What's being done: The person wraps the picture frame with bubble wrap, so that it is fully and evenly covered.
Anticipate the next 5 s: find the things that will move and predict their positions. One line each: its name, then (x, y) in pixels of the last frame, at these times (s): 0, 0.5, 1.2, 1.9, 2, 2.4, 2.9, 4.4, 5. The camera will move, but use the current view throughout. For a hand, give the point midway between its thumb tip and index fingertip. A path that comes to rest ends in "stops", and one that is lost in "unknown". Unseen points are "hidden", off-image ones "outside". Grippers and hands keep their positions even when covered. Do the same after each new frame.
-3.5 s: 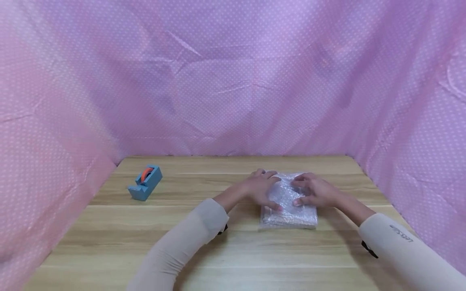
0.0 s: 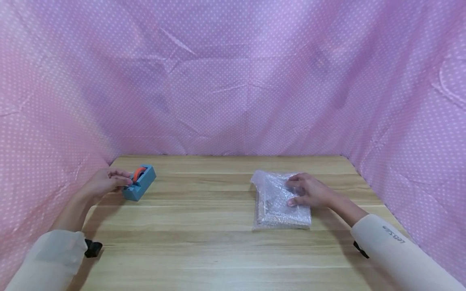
strip of clear tape: (132, 179) (129, 179) (127, 180) (129, 185) (127, 186) (126, 186) (125, 191) (122, 191) (116, 196)
left hand: (126, 180) (125, 181) (123, 180) (124, 190) (123, 189) (119, 188) (117, 195) (111, 200) (110, 202)

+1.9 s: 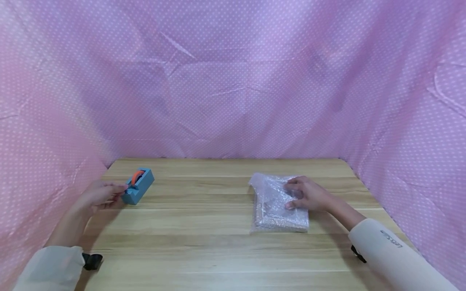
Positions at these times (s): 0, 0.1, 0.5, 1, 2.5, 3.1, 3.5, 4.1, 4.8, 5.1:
strip of clear tape: (127, 187) (126, 187) (124, 188) (123, 193) (120, 192) (114, 197) (123, 186) (160, 171) (203, 171) (226, 176)
left hand: (123, 192) (121, 191) (118, 190) (115, 197) (109, 202) (109, 203) (119, 190) (158, 175) (201, 175) (226, 178)

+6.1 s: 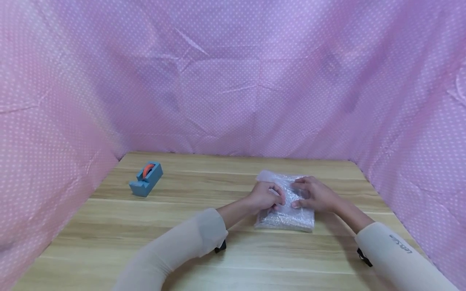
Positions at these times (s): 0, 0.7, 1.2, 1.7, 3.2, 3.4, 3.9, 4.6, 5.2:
left hand: (283, 202) (281, 204) (280, 206) (281, 207) (278, 196) (277, 204) (280, 202) (278, 192) (277, 189)

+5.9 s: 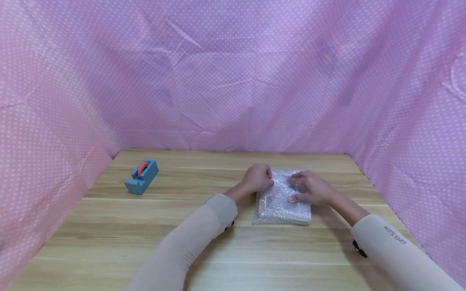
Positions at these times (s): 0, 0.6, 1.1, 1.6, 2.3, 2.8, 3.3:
left hand: (269, 182) (272, 187) (270, 197) (269, 205) (267, 201) (270, 207) (270, 207)

